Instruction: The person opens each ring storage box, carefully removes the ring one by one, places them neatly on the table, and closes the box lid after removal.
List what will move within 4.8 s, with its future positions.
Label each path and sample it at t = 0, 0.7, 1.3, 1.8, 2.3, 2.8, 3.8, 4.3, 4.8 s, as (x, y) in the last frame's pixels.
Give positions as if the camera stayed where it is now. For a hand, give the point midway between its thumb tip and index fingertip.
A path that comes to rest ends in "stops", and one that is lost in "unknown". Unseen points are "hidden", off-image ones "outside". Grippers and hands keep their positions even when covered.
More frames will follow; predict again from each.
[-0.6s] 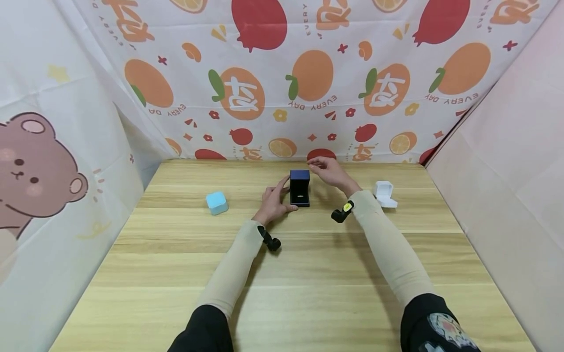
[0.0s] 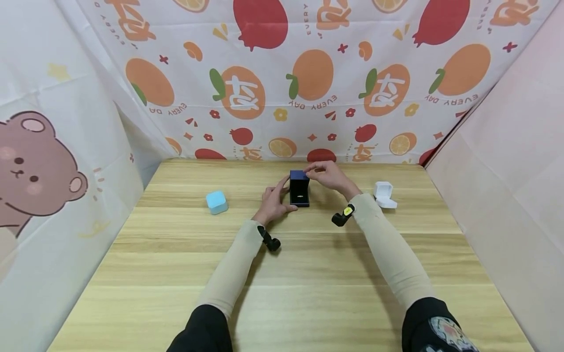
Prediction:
right hand: (291, 173) (291, 180) (289, 187) (288, 191) stops

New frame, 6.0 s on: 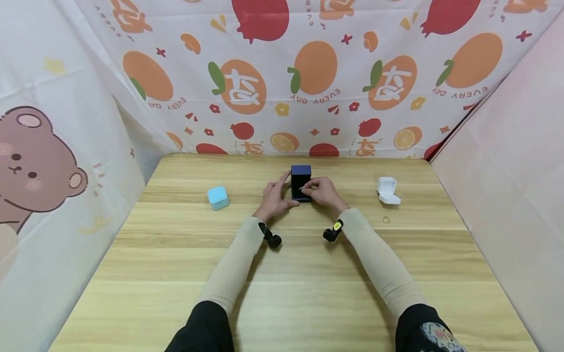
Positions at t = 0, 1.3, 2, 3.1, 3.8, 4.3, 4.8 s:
small silver ring: (302, 190) (303, 188) (303, 188) (305, 192) (304, 199) (302, 204) (303, 206)
right hand: (288, 191) (290, 188) (291, 187) (292, 191) (291, 197) (290, 200) (290, 203)

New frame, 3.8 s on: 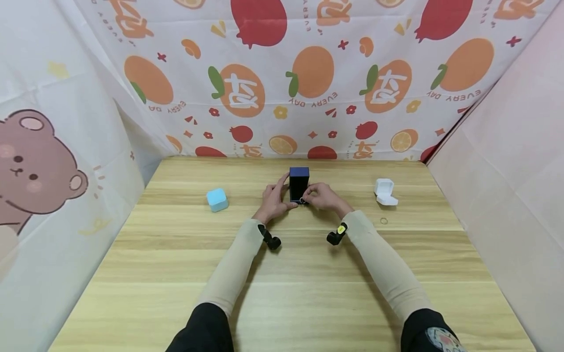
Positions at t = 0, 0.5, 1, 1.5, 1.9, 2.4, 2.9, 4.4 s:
small silver ring: (302, 200) (301, 205) (301, 207) (300, 209) stops

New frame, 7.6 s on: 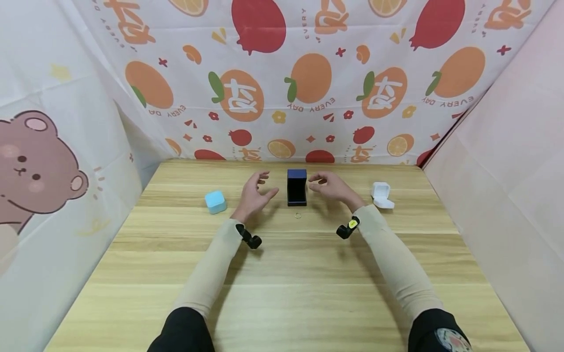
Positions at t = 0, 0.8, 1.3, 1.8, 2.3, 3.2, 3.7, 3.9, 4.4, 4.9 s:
left hand: (259, 180) (233, 175) (216, 175) (199, 179) (187, 187) (195, 201) (197, 202) stops
right hand: (295, 184) (285, 173) (276, 172) (263, 171) (250, 175) (235, 191) (232, 194) (228, 197) (219, 198) (214, 197)

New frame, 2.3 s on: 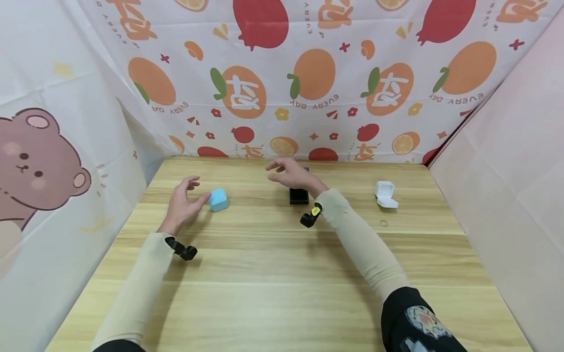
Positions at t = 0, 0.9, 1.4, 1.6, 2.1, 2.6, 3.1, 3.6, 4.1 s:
left hand: (188, 186) (197, 200) (199, 201) stops
right hand: (251, 174) (237, 190) (234, 193) (230, 195) (221, 197) (215, 195) (209, 196) stops

